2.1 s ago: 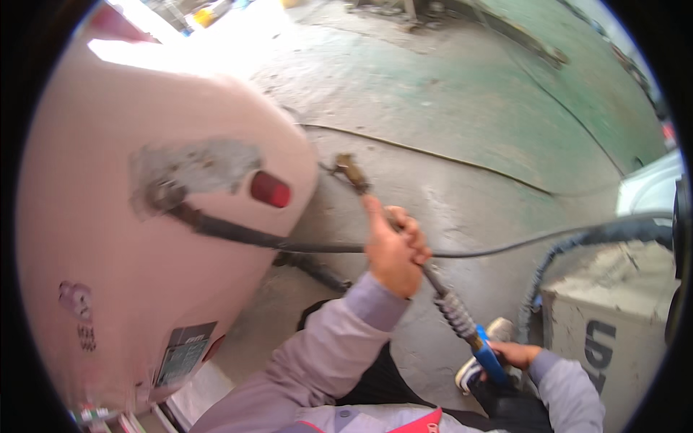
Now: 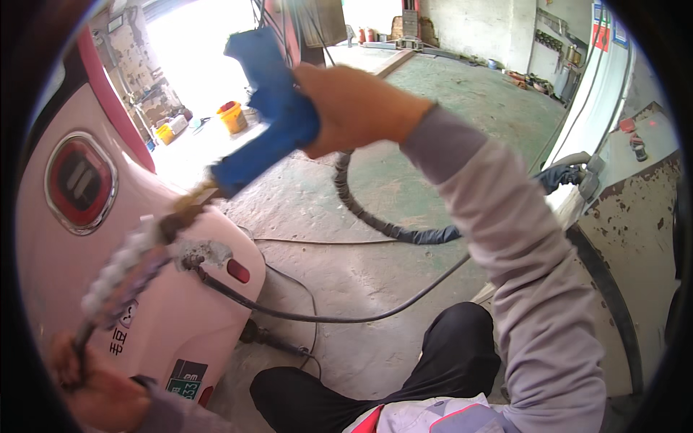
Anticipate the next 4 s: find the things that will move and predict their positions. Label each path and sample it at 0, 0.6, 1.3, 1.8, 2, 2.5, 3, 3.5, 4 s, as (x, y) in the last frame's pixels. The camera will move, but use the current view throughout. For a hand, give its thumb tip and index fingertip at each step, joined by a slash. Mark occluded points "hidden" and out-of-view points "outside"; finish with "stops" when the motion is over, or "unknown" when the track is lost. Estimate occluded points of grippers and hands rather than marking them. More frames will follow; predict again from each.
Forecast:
slide-hammer dent puller with blue handle: (152, 247) (287, 269) (334, 245) (337, 255) (340, 255) (339, 261) stops
right hand: (305, 144)/(298, 95) (386, 249)/(384, 250) (417, 208)/(429, 195) (428, 243)/(435, 241) (434, 244)/(441, 240) (436, 249)/(442, 242) (436, 249)/(442, 244) (443, 246)/(449, 240) (442, 248)/(450, 242)

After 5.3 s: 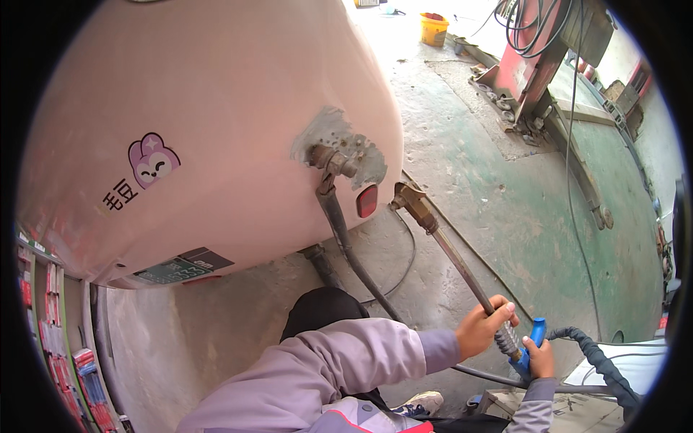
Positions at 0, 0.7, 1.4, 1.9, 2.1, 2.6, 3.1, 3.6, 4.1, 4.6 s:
slide-hammer dent puller with blue handle: (468, 277) (460, 273) (457, 269) (459, 268) (459, 267) (458, 267) (450, 266) (450, 263) (455, 266) (453, 270)
left hand: (509, 308)/(513, 321) (493, 293)/(497, 307) (493, 290)/(499, 304) (494, 291)/(500, 305) (494, 291)/(499, 306) (493, 292)/(499, 305) (467, 257)/(477, 281) (461, 243)/(476, 267) (467, 251)/(477, 264) (428, 215)/(439, 245)
right hand: (527, 339)/(532, 346) (520, 335)/(526, 345) (521, 334)/(527, 342) (521, 333)/(526, 342) (521, 333)/(527, 343) (521, 333)/(528, 343) (520, 334)/(527, 345) (523, 332)/(530, 343) (530, 326)/(537, 337) (533, 326)/(538, 336)

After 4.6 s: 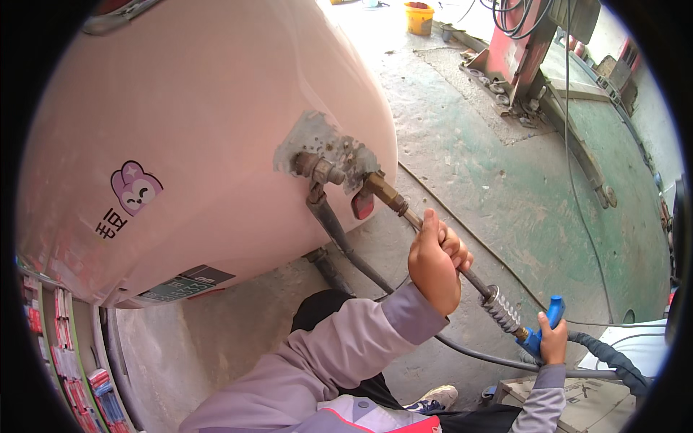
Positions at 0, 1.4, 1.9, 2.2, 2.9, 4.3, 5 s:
slide-hammer dent puller with blue handle: (458, 264) (464, 262) (464, 262) (467, 262) (469, 261) (482, 293) (470, 262)
left hand: (427, 212)/(441, 242) (457, 235)/(449, 235) (458, 237)/(450, 237) (459, 236)/(449, 237) (455, 231)/(449, 235) (516, 297)/(517, 318) (497, 272)/(504, 301)
right hand: (543, 314)/(549, 324) (528, 328)/(533, 331) (529, 327)/(532, 331) (530, 327)/(534, 330) (536, 326)/(538, 330) (538, 336)/(543, 342) (529, 327)/(536, 331)

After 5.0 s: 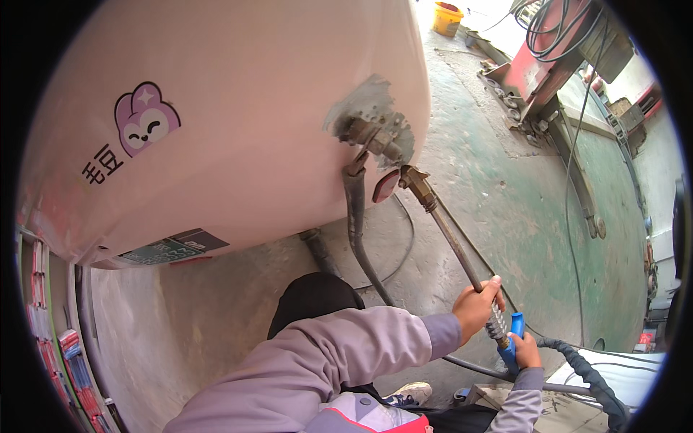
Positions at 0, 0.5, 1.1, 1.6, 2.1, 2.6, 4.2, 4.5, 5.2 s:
left hand: (496, 277)/(499, 306) (497, 278)/(500, 304) (496, 276)/(501, 303) (484, 262)/(492, 284) (478, 267)/(489, 289) (484, 266)/(490, 272) (456, 218)/(461, 238) (456, 216)/(460, 232) (453, 212)/(458, 222)

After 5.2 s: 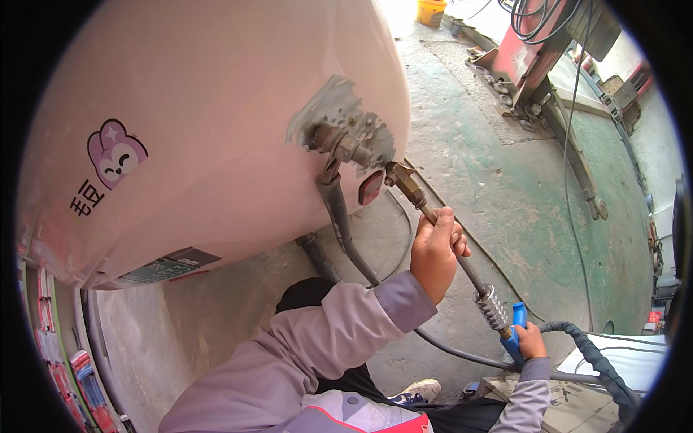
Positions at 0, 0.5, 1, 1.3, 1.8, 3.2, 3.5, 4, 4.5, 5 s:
left hand: (444, 209)/(450, 218) (445, 209)/(451, 218) (446, 209)/(451, 218) (444, 206)/(451, 219) (491, 271)/(499, 286) (436, 203)/(444, 230) (439, 200)/(445, 227) (440, 215)/(450, 228) (457, 231)/(467, 233) (457, 225)/(458, 222)
right hand: (515, 327)/(517, 329) (514, 329)/(519, 330) (515, 330)/(519, 331) (518, 329)/(522, 331) (519, 331)/(522, 333) (503, 330)/(510, 337) (506, 332)/(511, 331) (510, 322)/(511, 324) (502, 335)/(501, 344) (506, 334)/(500, 342)

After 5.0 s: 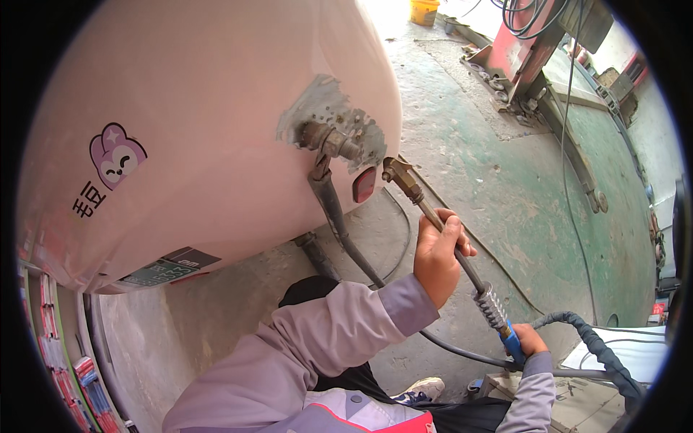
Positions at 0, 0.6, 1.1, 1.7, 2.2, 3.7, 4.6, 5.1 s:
slide-hammer dent puller with blue handle: (457, 252) (455, 250) (454, 248) (452, 250) (454, 251) (451, 244) (446, 236) (448, 234)
left hand: (452, 219)/(454, 217) (454, 219)/(450, 213) (487, 268)/(492, 273) (494, 284)/(493, 282) (430, 180)/(422, 218) (449, 210)/(440, 207) (448, 207)/(437, 196) (446, 202)/(438, 194)
right hand: (509, 329)/(503, 337) (507, 331)/(501, 336) (505, 329)/(500, 337) (507, 326)/(503, 333) (516, 316)/(521, 325) (513, 321)/(514, 326) stops

